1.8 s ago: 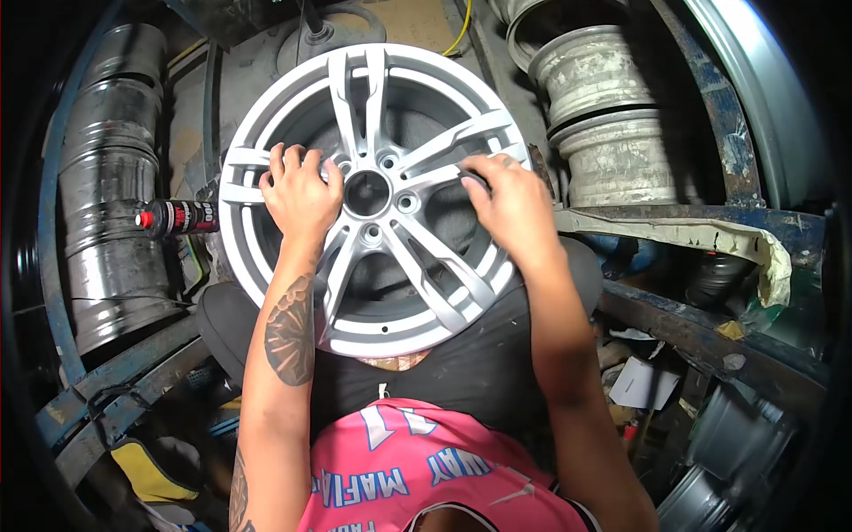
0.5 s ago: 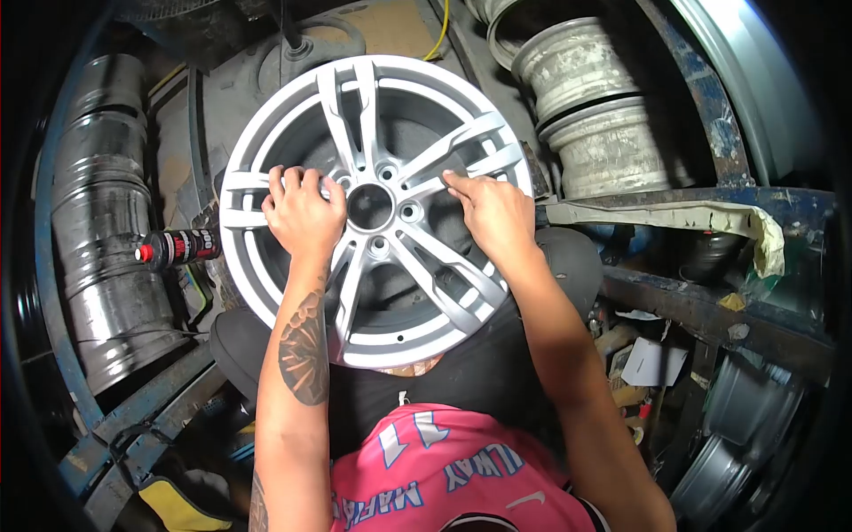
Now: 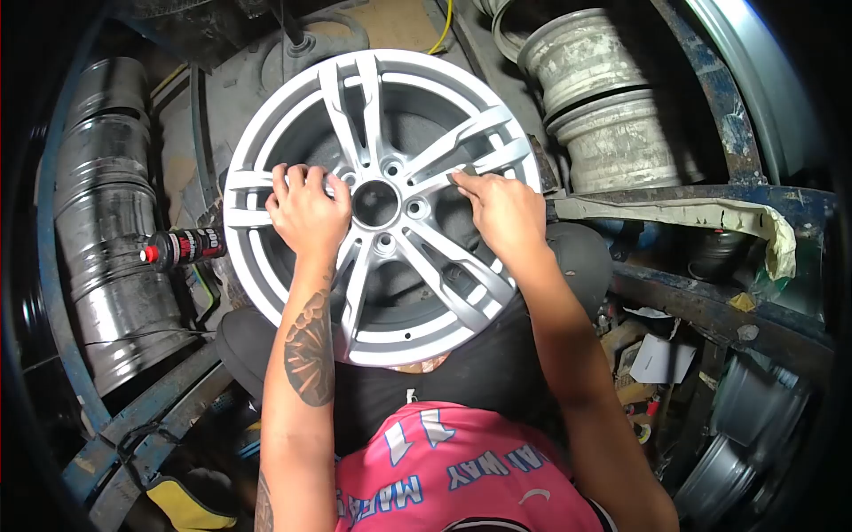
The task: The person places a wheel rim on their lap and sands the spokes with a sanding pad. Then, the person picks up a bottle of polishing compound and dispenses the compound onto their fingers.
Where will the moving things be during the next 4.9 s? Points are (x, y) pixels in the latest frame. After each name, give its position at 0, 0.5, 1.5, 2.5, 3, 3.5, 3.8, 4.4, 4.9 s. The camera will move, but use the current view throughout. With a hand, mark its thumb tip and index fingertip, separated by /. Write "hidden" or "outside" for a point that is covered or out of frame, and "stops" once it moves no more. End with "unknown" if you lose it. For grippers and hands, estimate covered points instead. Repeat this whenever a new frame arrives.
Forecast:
small gray sanding pad: (463, 173) (497, 159) (465, 175) (468, 167) (455, 166) (459, 169) (461, 167) (464, 169) (470, 136)
right hand: (467, 190)/(460, 178) (487, 164)/(498, 148) (473, 200)/(462, 179) (478, 176)/(457, 170) (475, 176)/(450, 171) (484, 184)/(450, 172) (492, 176)/(457, 169) (491, 184)/(460, 173) (484, 159)/(455, 134)

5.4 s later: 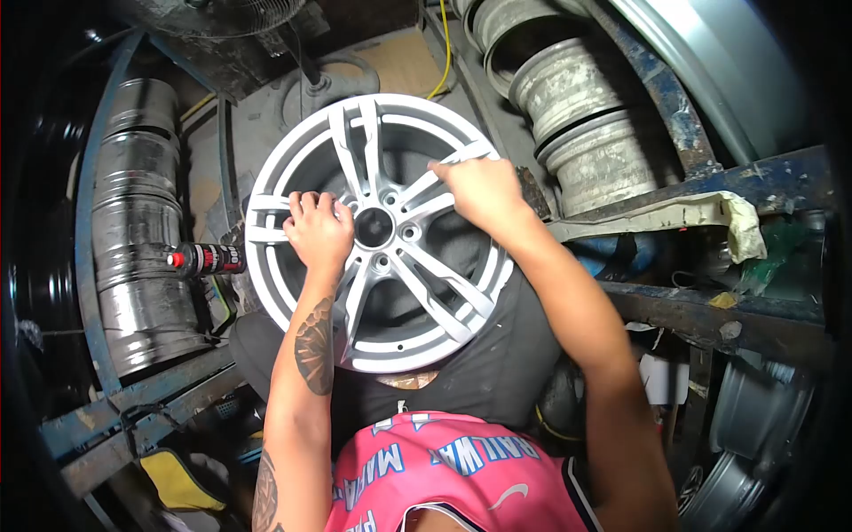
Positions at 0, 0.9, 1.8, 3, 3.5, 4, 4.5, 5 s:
small gray sanding pad: (441, 166) hidden hidden hidden hidden (459, 139) (419, 131) (380, 158)
left hand: (338, 205)/(329, 198) (516, 176)/(497, 130) (419, 106)/(372, 88) (389, 148)/(366, 113) (385, 156)/(368, 118) (385, 189)/(357, 152) (368, 214)/(359, 174) (368, 203)/(353, 162)
right hand: (458, 183)/(434, 166) (355, 213)/(333, 184) (354, 212)/(334, 167) (363, 193)/(341, 156) (378, 171)/(361, 137) (452, 137)/(444, 111) (418, 142)/(424, 128) (382, 175)/(398, 168)

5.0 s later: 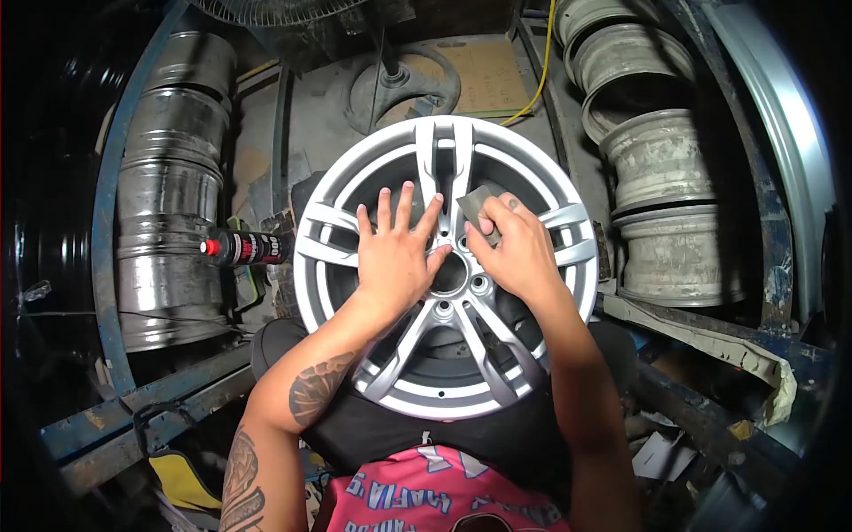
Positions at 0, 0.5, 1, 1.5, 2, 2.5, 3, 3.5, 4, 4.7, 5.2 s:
small gray sanding pad: (475, 207) (464, 190) (461, 199) (467, 203) (445, 210) (444, 211) (447, 205) (447, 206) (448, 207) (456, 215) (463, 227)
left hand: (446, 247)/(439, 197) (426, 218)/(399, 166) (439, 201)/(410, 166) (440, 205)/(412, 164) (430, 229)/(409, 188) (428, 225)/(418, 193) (427, 217)/(421, 195) (423, 215)/(417, 195) (429, 217)/(424, 192) (406, 204)/(406, 180) (416, 198)/(416, 178)
right hand: (474, 229)/(494, 225) (455, 200)/(460, 173) (455, 206)/(449, 203) (457, 206)/(463, 195) (443, 216)/(439, 197) (449, 215)/(439, 203) (452, 212)/(441, 197) (450, 217)/(440, 200) (453, 214)/(440, 200) (449, 218)/(457, 208) (456, 229)/(460, 219)

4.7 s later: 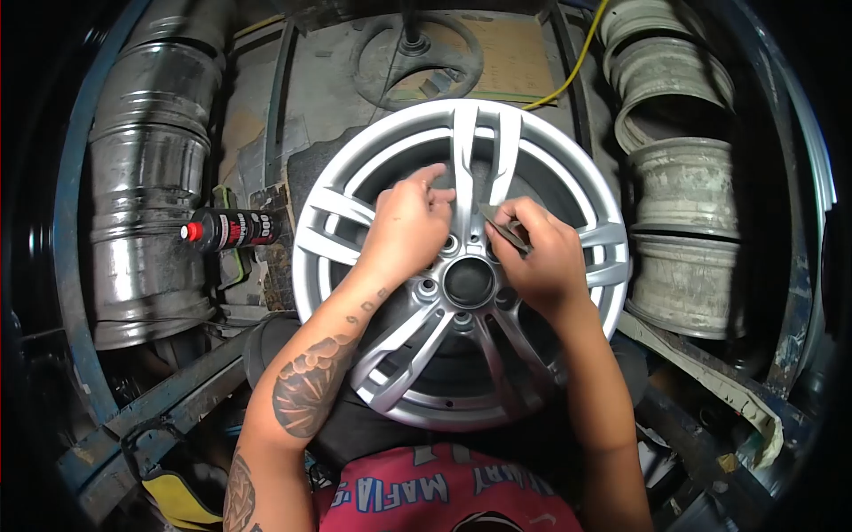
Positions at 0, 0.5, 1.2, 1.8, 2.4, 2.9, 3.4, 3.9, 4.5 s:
small gray sanding pad: (503, 229) (510, 245) (520, 247) (537, 235) (554, 224) (538, 230) (508, 227) (469, 271) (470, 261)
left hand: (438, 203)/(438, 172) (451, 197)/(451, 172) (395, 164)/(350, 120) (496, 149)/(445, 94) (424, 182)/(363, 144) (394, 197)/(337, 152) (380, 212)/(335, 164) (378, 208)/(348, 160) (381, 208)/(354, 159)
right hand: (495, 232)/(506, 222) (501, 245)/(508, 236) (511, 243)/(529, 246) (494, 237)/(509, 228) (545, 224)/(558, 215) (528, 234)/(542, 224) (502, 235)/(514, 225) (446, 277)/(470, 262) (452, 272)/(461, 252)

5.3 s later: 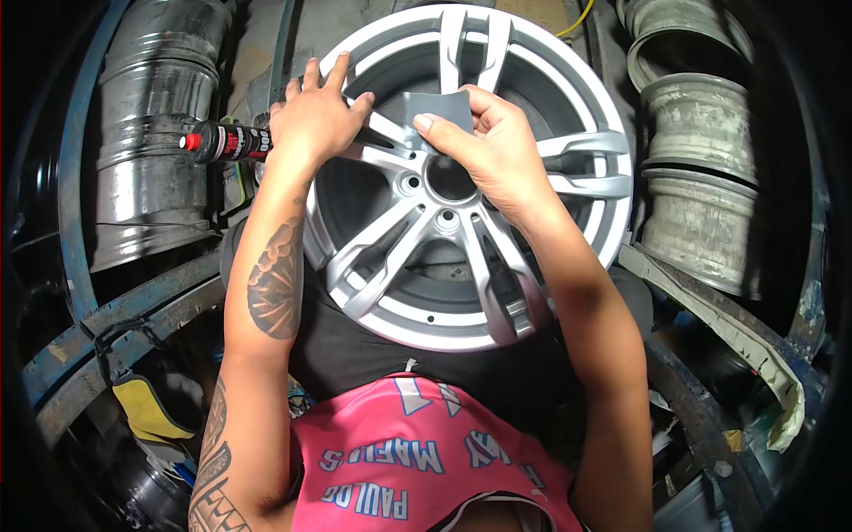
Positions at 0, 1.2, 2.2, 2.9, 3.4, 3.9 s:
small gray sanding pad: (438, 110) (343, 64) (337, 67) (339, 66) (359, 54) (362, 36)
left hand: (365, 98)/(340, 54) (495, 176)/(489, 160) (485, 156)/(480, 148) (487, 164)/(487, 156) (485, 161)/(486, 156) (490, 144)/(481, 133)
right hand: (416, 123)/(417, 114) (349, 76)/(343, 58) (344, 74)/(336, 63) (343, 70)/(335, 57) (369, 69)/(349, 40) (355, 47)/(353, 20)

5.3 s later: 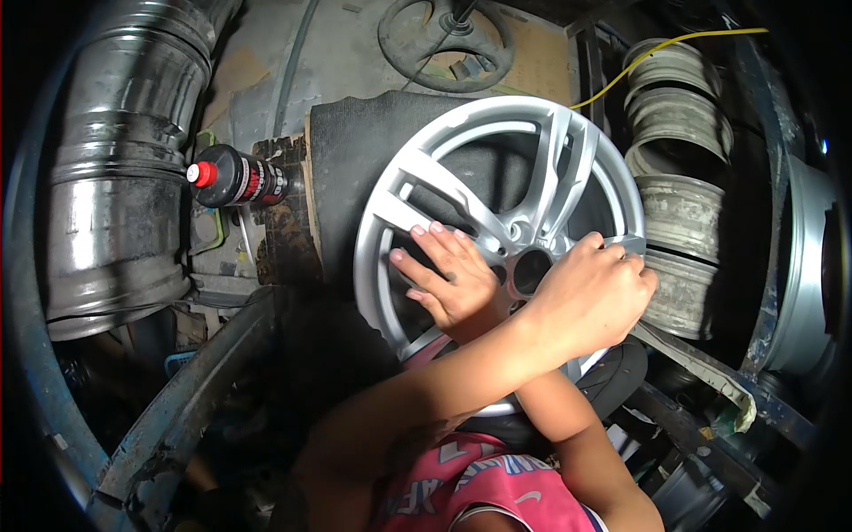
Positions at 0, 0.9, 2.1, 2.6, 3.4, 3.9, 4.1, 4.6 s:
black polishing compound bottle with red cap: (237, 178) (237, 178) (237, 178) (237, 178) (237, 178) (263, 186) (261, 196) (274, 225)
left hand: (632, 297)/(625, 289) (638, 293)/(633, 283) (519, 181)/(485, 116) (533, 261)/(512, 213) (485, 114)/(442, 90) (243, 146)/(209, 142) (242, 174)/(193, 156) (291, 187)/(291, 204)
right hand: (415, 289)/(395, 257) (373, 269)/(354, 218) (579, 245)/(584, 229) (613, 239)/(612, 217) (588, 216)/(584, 176) (570, 228)/(560, 215) (583, 234)/(572, 219) (634, 238)/(628, 221)

